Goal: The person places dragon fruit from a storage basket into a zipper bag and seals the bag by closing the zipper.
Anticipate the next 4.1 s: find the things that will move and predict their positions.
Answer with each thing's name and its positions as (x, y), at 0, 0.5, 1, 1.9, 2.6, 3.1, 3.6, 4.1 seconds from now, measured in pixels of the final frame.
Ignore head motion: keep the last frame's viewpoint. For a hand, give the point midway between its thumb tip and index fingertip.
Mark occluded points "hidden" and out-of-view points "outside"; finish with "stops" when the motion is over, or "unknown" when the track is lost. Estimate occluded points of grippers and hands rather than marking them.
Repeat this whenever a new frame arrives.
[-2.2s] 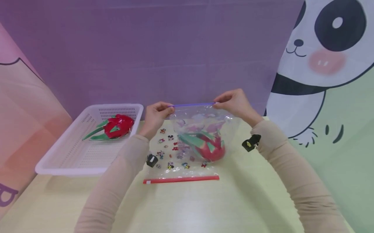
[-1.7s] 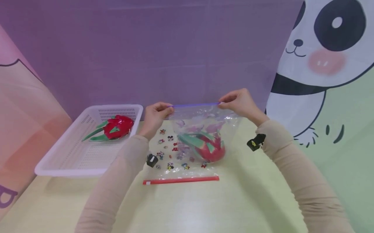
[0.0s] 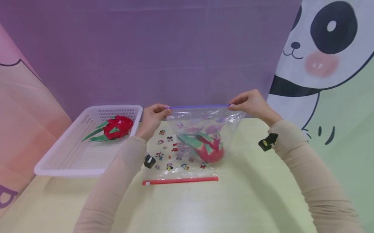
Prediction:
purple-zipper bag containing a dragon fruit: (204, 133) (203, 133) (203, 133) (205, 132) (242, 119) (249, 121) (249, 121) (243, 115)
left hand: (171, 109) (169, 110) (169, 109) (171, 107) (212, 93) (224, 96) stops
right hand: (230, 107) (231, 106) (234, 106) (242, 103) (283, 89) (290, 91) (290, 91) (292, 88)

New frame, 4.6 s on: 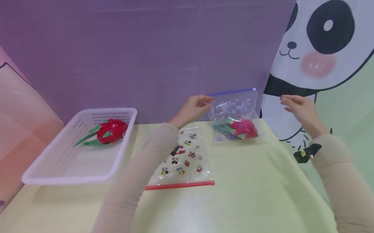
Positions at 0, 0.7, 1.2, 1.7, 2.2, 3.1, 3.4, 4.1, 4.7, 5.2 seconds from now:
red-zipper bag with cartoon print: (182, 157) (182, 157) (182, 157) (182, 157) (182, 157) (174, 155) (174, 155) (173, 152) (172, 153) (177, 140)
left hand: (213, 104) (169, 146) (156, 171) (151, 177) (150, 181) (153, 183) (151, 179) (160, 159) (168, 147) (151, 146)
right hand: (282, 98) (245, 130) (214, 150) (186, 172) (181, 186) (180, 184) (180, 180) (178, 162) (178, 152) (201, 129)

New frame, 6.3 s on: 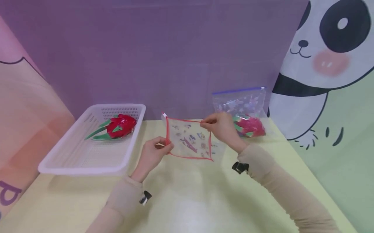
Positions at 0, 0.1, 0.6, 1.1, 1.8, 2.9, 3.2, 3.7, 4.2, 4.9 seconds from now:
red-zipper bag with cartoon print: (189, 138) (190, 139) (193, 140) (194, 140) (194, 138) (196, 137) (195, 137) (196, 138) (198, 139) (198, 141)
red dragon fruit with green leaves: (120, 126) (120, 126) (120, 126) (120, 126) (121, 126) (123, 126) (123, 126) (119, 123) (116, 119) (124, 123)
left hand: (173, 144) (174, 147) (163, 162) (118, 141) (115, 127) (119, 129) (119, 128) (115, 125) (111, 122) (121, 126)

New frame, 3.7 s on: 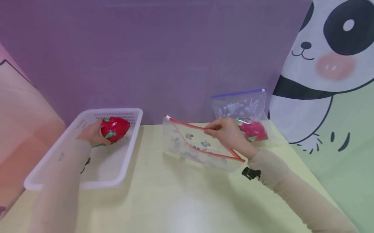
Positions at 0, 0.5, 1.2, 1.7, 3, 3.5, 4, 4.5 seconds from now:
red-zipper bag with cartoon print: (198, 145) (199, 146) (200, 148) (198, 150) (213, 160) (210, 157) (205, 159) (203, 153)
red dragon fruit with green leaves: (114, 129) (111, 124) (120, 131) (139, 141) (187, 149) (186, 156) (182, 149) (181, 145)
left hand: (110, 130) (106, 127) (116, 134) (136, 143) (180, 149) (181, 155) (175, 149) (175, 146)
right hand: (205, 132) (206, 133) (207, 135) (202, 138) (199, 137) (195, 134) (194, 132) (197, 129)

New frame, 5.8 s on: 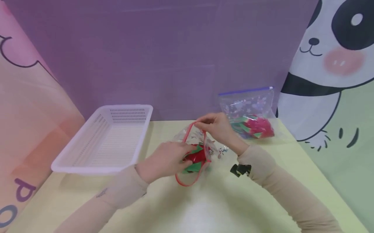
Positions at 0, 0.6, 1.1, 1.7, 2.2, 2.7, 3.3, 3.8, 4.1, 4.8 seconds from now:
red-zipper bag with cartoon print: (200, 146) (199, 146) (204, 142) (206, 137) (204, 136) (203, 134) (202, 129) stops
red dragon fruit with green leaves: (196, 158) (195, 157) (204, 154) (207, 148) (205, 149) (206, 147) (206, 141) (204, 144) stops
left hand: (195, 156) (181, 149) (185, 142) (184, 130) (182, 129) (178, 123) (169, 105) (166, 102) (167, 103) (168, 105)
right hand: (196, 124) (199, 122) (208, 117) (222, 117) (226, 142) (226, 131) (238, 107) (240, 101) stops

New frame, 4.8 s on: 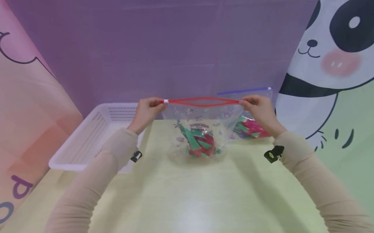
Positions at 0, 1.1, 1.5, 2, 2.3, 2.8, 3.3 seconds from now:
right hand: (241, 101) (166, 102) (167, 103) (169, 105) (171, 105) (171, 107) (171, 108)

